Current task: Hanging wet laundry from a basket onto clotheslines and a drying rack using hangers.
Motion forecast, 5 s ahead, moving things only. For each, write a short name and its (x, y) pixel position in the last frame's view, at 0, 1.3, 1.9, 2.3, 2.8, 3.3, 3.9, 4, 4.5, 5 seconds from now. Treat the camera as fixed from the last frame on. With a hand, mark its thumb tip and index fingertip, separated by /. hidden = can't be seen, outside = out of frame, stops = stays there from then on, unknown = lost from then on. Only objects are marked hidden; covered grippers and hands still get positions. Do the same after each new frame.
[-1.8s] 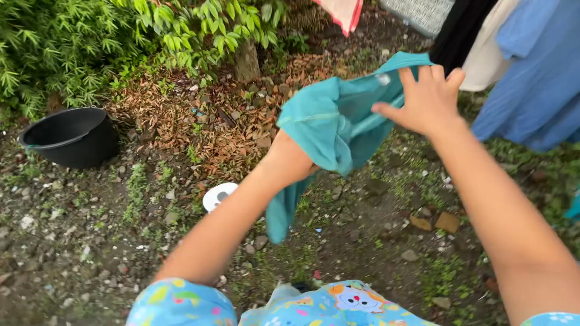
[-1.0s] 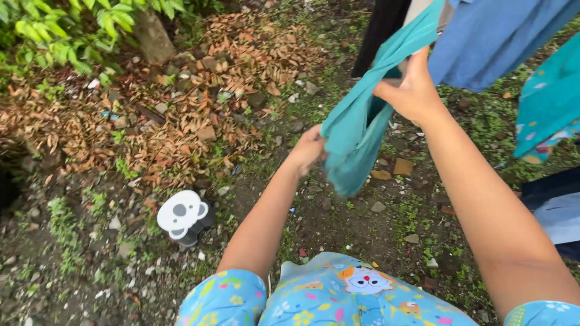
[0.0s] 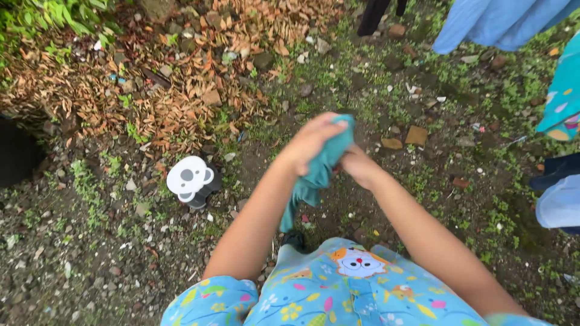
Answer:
teal T-shirt: (322, 163) (351, 129) (346, 155) (343, 165) (374, 103) (391, 97) (432, 35) (415, 34) outside outside
left hand: (343, 123)/(347, 118) (277, 143)/(286, 143) (348, 116)/(364, 126) (327, 127)/(347, 137) (238, 96)/(251, 93) outside outside outside unknown
right hand: (332, 151)/(323, 147) (471, 85)/(465, 81) (338, 138)/(329, 133) (347, 131)/(332, 131) (551, 77)/(527, 71) (496, 46)/outside outside outside unknown

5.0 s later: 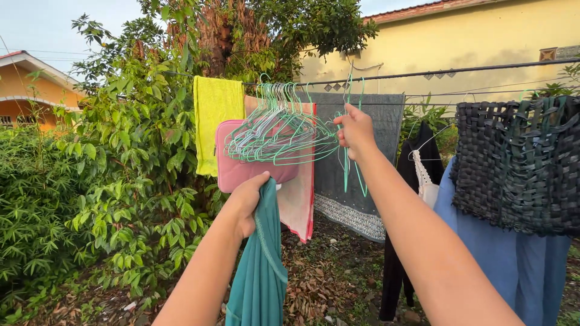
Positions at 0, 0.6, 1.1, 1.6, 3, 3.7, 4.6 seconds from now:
teal T-shirt: (258, 267) outside (285, 318) (359, 323) (533, 237) outside outside
white wire hanger: (347, 131) (350, 258) (398, 237) (391, 228) (579, 44) hidden hidden
left hand: (267, 173)/(278, 188) (302, 206)/(300, 197) (307, 207)/(313, 210) (336, 219)/(340, 217) unknown
right hand: (343, 120)/(348, 104) (340, 228)/(346, 211) (439, 246)/(429, 247) (397, 218)/(391, 220) (572, 50)/outside (516, 226)/(531, 196) unknown

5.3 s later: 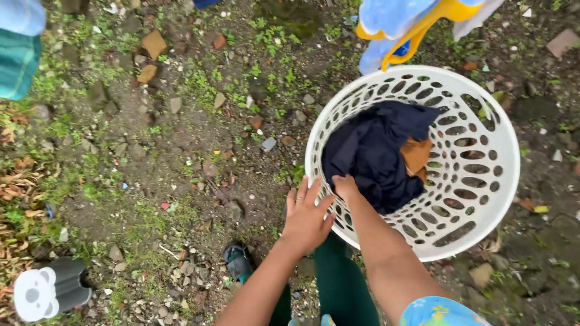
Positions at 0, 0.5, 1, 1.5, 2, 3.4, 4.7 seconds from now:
dark navy trousers: (376, 154) (378, 189) (176, 73) (59, 301) outside hidden hidden
left hand: (332, 217)/(332, 196) (321, 199)/(330, 180) outside outside unknown
right hand: (332, 179)/(332, 174) (325, 240)/(309, 240) (361, 174)/(366, 163) unknown

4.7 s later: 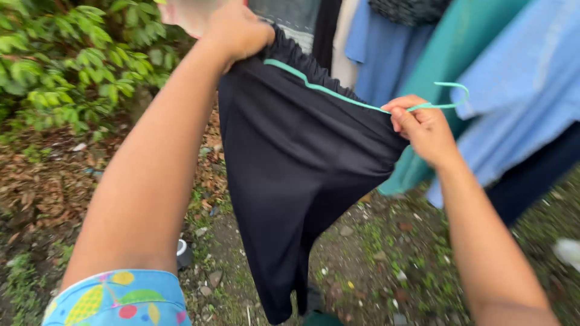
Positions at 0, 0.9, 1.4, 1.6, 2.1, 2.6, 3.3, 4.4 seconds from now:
dark navy trousers: (295, 168) (441, 200) (542, 172) (531, 141) (552, 118) outside (499, 207) (499, 207)
green wire hanger: (362, 101) (571, 116) outside outside outside outside hidden hidden
left hand: (268, 38)/(259, 34) (434, 37)/(434, 50) (573, 27)/outside outside outside (571, 60)/outside (553, 110)/(574, 67) outside
right hand: (396, 108)/(388, 108) outside outside outside outside outside outside outside

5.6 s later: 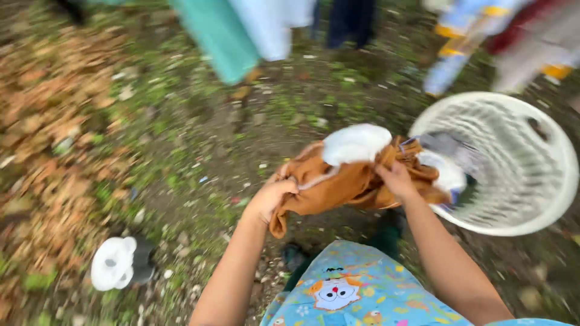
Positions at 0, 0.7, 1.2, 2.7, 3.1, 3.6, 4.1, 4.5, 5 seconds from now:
dark navy trousers: (358, 23) (358, 23) (358, 23) (358, 23) (358, 23) (358, 23) (358, 23) outside outside
brown shorts with white pockets: (349, 181) (168, 247) outside (108, 205) (175, 149) (341, 116) outside outside outside
green wire hanger: hidden hidden outside (94, 47) (209, 29) outside outside outside outside
left hand: (293, 190)/(302, 169) (65, 192)/(42, 175) unknown
right hand: (369, 167)/(369, 167) (95, 238)/(51, 232) unknown

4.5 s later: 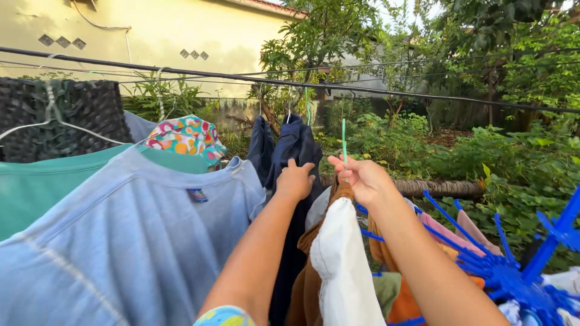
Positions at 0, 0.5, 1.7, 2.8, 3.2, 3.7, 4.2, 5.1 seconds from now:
dark navy trousers: (299, 217) (289, 224) outside outside outside outside outside hidden
brown shorts with white pockets: (335, 258) (347, 247) (385, 266) hidden hidden hidden hidden hidden
green wire hanger: (345, 158) (336, 135) hidden hidden hidden hidden hidden hidden
left hand: (313, 179)/(313, 165) (263, 196)/(271, 191) outside outside outside outside unknown
right hand: (345, 161)/(342, 157) (338, 138)/(335, 135) outside outside outside outside unknown

